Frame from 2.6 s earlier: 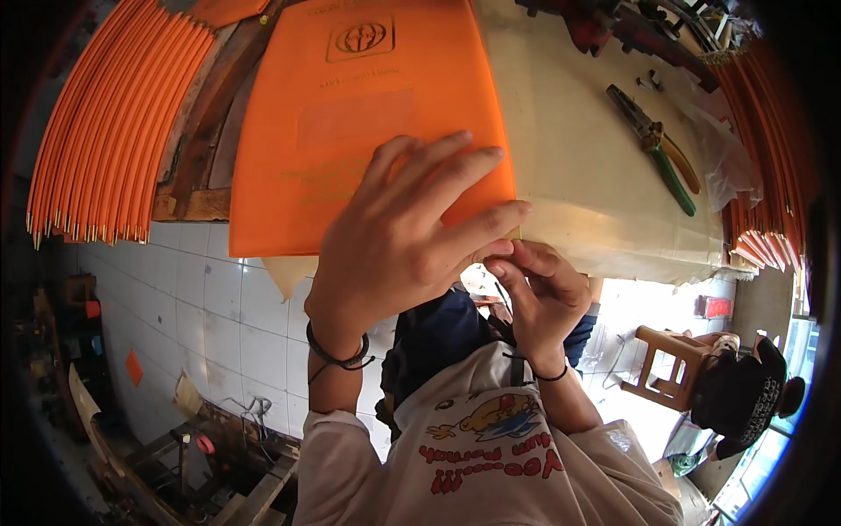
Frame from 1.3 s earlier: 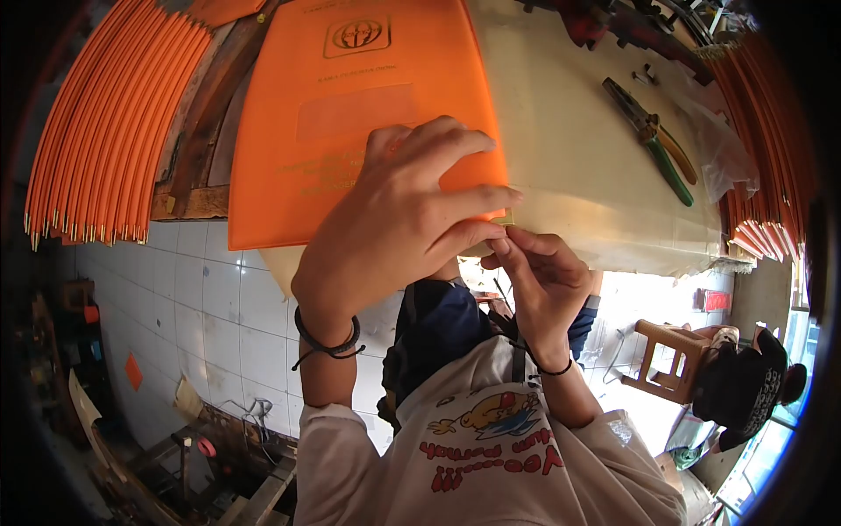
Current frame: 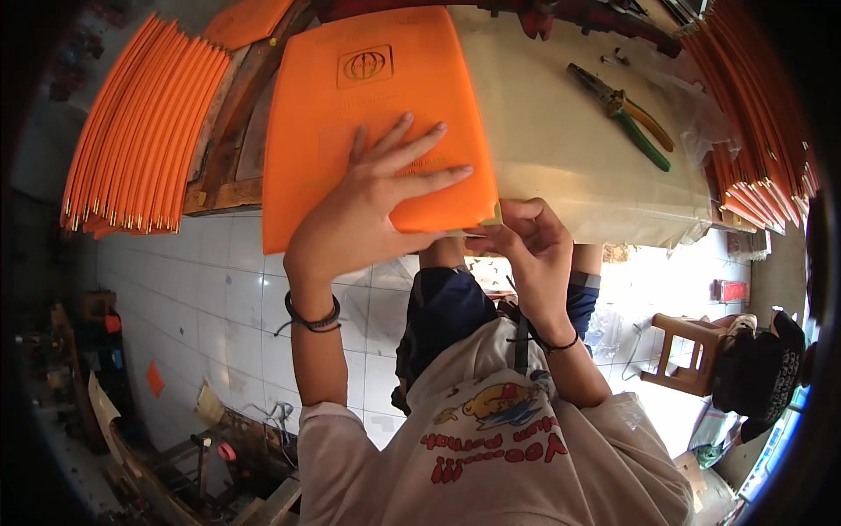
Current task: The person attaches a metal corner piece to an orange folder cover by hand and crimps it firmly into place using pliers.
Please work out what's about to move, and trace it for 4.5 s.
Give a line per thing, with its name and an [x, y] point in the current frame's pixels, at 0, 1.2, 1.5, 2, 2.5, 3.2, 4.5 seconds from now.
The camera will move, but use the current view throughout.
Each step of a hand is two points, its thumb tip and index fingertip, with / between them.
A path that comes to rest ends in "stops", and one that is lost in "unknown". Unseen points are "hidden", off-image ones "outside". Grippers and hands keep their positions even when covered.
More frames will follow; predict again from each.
orange folder with gold print: [373, 126] [396, 130] [396, 133] [395, 114] [393, 115] [402, 135] [391, 142]
gold metal corner piece: [493, 217] [503, 222] [507, 222] [505, 190] [491, 213] [504, 230] [510, 234]
left hand: [430, 228]/[467, 174] [432, 233]/[459, 173] [432, 232]/[466, 177] [439, 201]/[499, 179] [422, 203]/[479, 186] [429, 231]/[469, 187] [492, 247]/[493, 227]
right hand: [493, 224]/[496, 204] [498, 239]/[490, 198] [501, 235]/[494, 201] [494, 230]/[492, 211] [494, 231]/[491, 220] [502, 243]/[495, 220] [506, 253]/[510, 229]

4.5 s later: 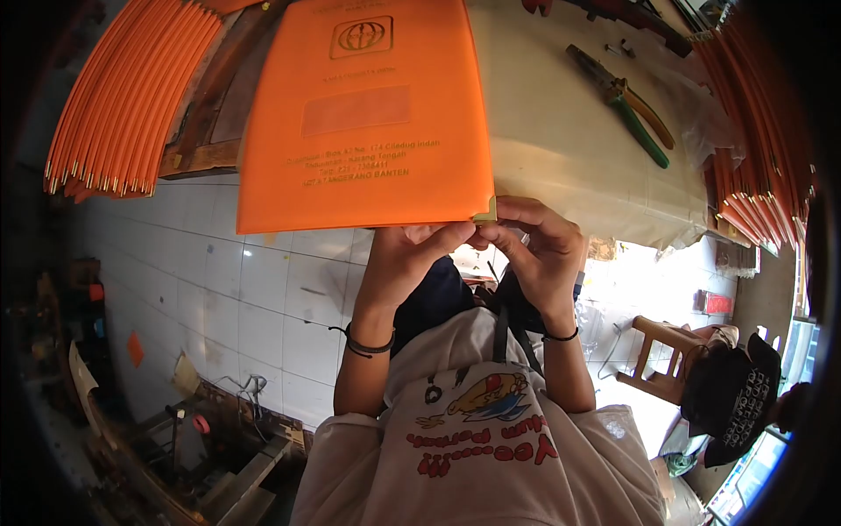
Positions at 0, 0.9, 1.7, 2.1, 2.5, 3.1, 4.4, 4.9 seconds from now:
orange folder with gold print: [365, 105] [367, 94] [370, 93] [369, 96] [373, 103] [373, 110] [396, 103] [404, 104]
green and yellow handled pliers: [618, 92] [618, 92] [618, 92] [653, 101] [588, 277] [534, 309] [498, 305] [492, 310]
gold metal corner piece: [488, 213] [490, 208] [487, 212] [504, 208] [508, 211] [511, 209] [498, 216] [490, 216]
left hand: [466, 225]/[469, 204] [464, 227]/[468, 191] [452, 211]/[469, 179] [462, 201]/[479, 193] [476, 211]/[488, 198] [470, 204]/[485, 186] [470, 207]/[484, 184] [463, 211]/[478, 175]
right hand: [482, 233]/[488, 207] [486, 221]/[499, 198] [625, 130]/[636, 115] [666, 139]/[657, 125] [598, 321]/[584, 336] [526, 366]/[514, 362] [469, 351]/[468, 331] [467, 365]/[491, 324]

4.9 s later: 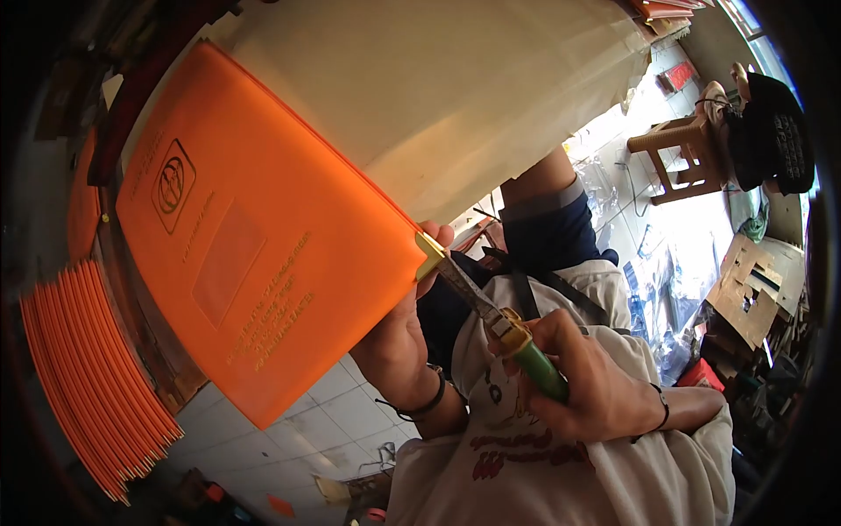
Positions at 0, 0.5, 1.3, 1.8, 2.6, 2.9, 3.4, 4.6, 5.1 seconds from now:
orange folder with gold print: [250, 239] [247, 241] [243, 255] [243, 252] [244, 243] [238, 242] [238, 247] [235, 260] [236, 268]
green and yellow handled pliers: [509, 334] [511, 330] [513, 329] [537, 321] [524, 312] [516, 315] [505, 326] [502, 337] [500, 327]
gold metal corner piece: [431, 255] [437, 254] [426, 248] [422, 251] [417, 252] [417, 254] [421, 252] stops
left hand: [400, 279]/[383, 223] [406, 272]/[393, 225] [396, 266]/[378, 222] [394, 272]/[369, 216] [382, 276]/[378, 226] [387, 275]/[386, 229] [392, 274]/[389, 232] [390, 264]/[376, 225] [395, 267]/[386, 227]
right hand: [522, 398]/[517, 344] [534, 389]/[523, 349] [542, 402]/[502, 363] [570, 377]/[535, 356] [564, 364]/[510, 342] [563, 369]/[500, 340] [541, 380]/[490, 354] [523, 403]/[516, 343] [517, 385]/[519, 343]

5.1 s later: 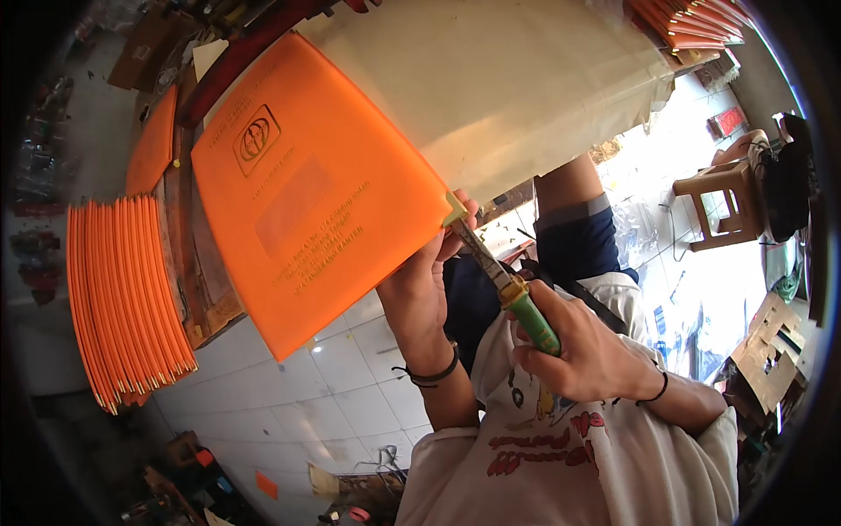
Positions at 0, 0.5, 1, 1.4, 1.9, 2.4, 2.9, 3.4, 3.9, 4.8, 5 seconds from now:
orange folder with gold print: [307, 197] [309, 197] [308, 198] [307, 198] [306, 199] [300, 224] [301, 232] [305, 228] [302, 231] [298, 193] [303, 196]
green and yellow handled pliers: [511, 289] [516, 291] [512, 297] [517, 292] [531, 310] [618, 113] [505, 20] [509, 20] stops
gold metal corner piece: [455, 209] [454, 209] [455, 210] [458, 210] [460, 211] [448, 301] [446, 306] [446, 311] [442, 309] [457, 235] [449, 238]
left hand: [432, 220]/[430, 191] [434, 221]/[427, 191] [434, 218]/[433, 194] [434, 220]/[431, 190] [432, 222]/[431, 191] [417, 303]/[418, 266] [422, 310]/[394, 289] [440, 314]/[385, 296] [447, 320]/[369, 336] [449, 239]/[437, 204] [433, 251]/[438, 228]
right hand: [521, 352]/[529, 317] [522, 359]/[511, 317] [512, 378]/[506, 324] [524, 356]/[530, 322] [548, 352]/[579, 354] [631, 157]/[628, 138] [524, 45]/[531, 24] [525, 46]/[537, 27] [527, 47]/[536, 20] [527, 44]/[536, 12] [529, 44]/[537, 13]

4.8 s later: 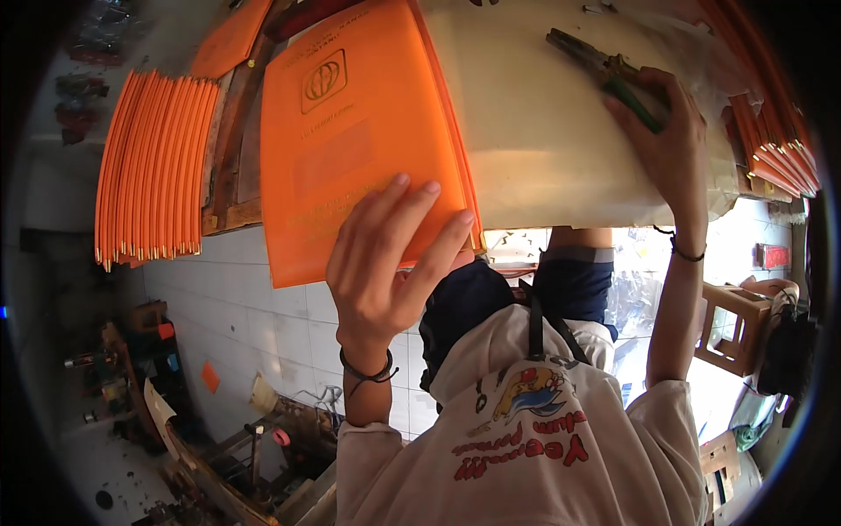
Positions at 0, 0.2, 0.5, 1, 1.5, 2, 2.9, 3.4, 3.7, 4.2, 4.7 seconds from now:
orange folder with gold print: [355, 145] [358, 147] [363, 147] [383, 160] [387, 165] [387, 165] [387, 176] [387, 174] [393, 168] stops
green and yellow handled pliers: [614, 71] [616, 72] [613, 71] [614, 71] [625, 292] [572, 320] [571, 317] [568, 323] [564, 326] [567, 328] [573, 331]
gold metal corner piece: [473, 245] [466, 243] [470, 243] [528, 233] [533, 235] stops
left hand: [466, 244]/[468, 214] [448, 247]/[460, 232] [428, 239]/[442, 225] [486, 236]/[503, 212] [561, 331]/[559, 320] [555, 289]/[570, 255] [541, 276]/[570, 242] [536, 274]/[570, 240] stops
right hand: [618, 102]/[640, 77] [619, 103]/[641, 78] [620, 103]/[644, 79] [623, 104]/[644, 97] [653, 329]/[611, 318] [552, 377]/[555, 365] [547, 374]/[558, 369] [538, 373]/[549, 371] [536, 379]/[534, 347] [547, 388]/[534, 343] [553, 393]/[535, 345]

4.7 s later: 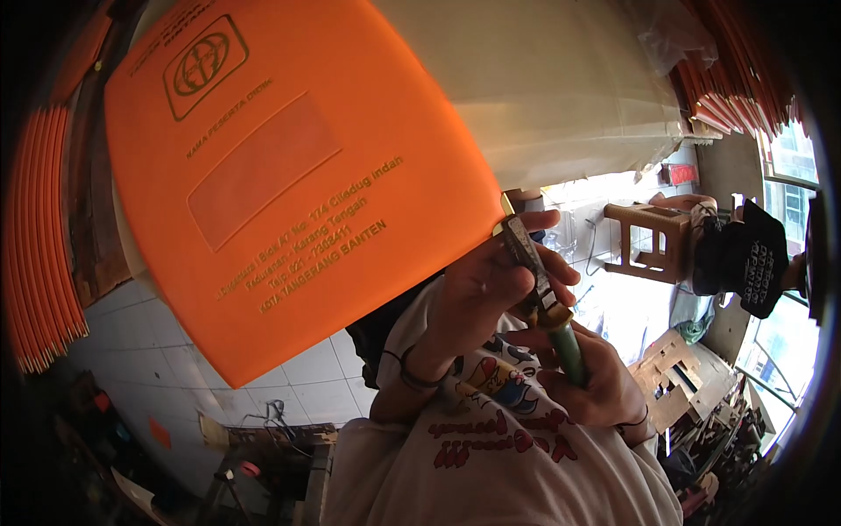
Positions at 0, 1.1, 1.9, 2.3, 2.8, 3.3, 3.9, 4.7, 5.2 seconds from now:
green and yellow handled pliers: [551, 310] [550, 310] [548, 307] [552, 308] [540, 316] [539, 314] [537, 312] stops
left hand: [521, 273]/[540, 206] [515, 269]/[543, 213] [537, 280]/[554, 240] [538, 284]/[548, 250] [527, 300]/[530, 266] [531, 292]/[541, 270] [534, 282]/[548, 262] [530, 272]/[531, 252] [515, 274]/[536, 249]
right hand: [548, 381]/[513, 337] [549, 374]/[527, 325] [543, 368]/[525, 335] [553, 368]/[528, 338] [540, 384]/[504, 342] [545, 379]/[506, 348] [548, 378]/[508, 346] [528, 371]/[526, 333] [533, 373]/[530, 308]

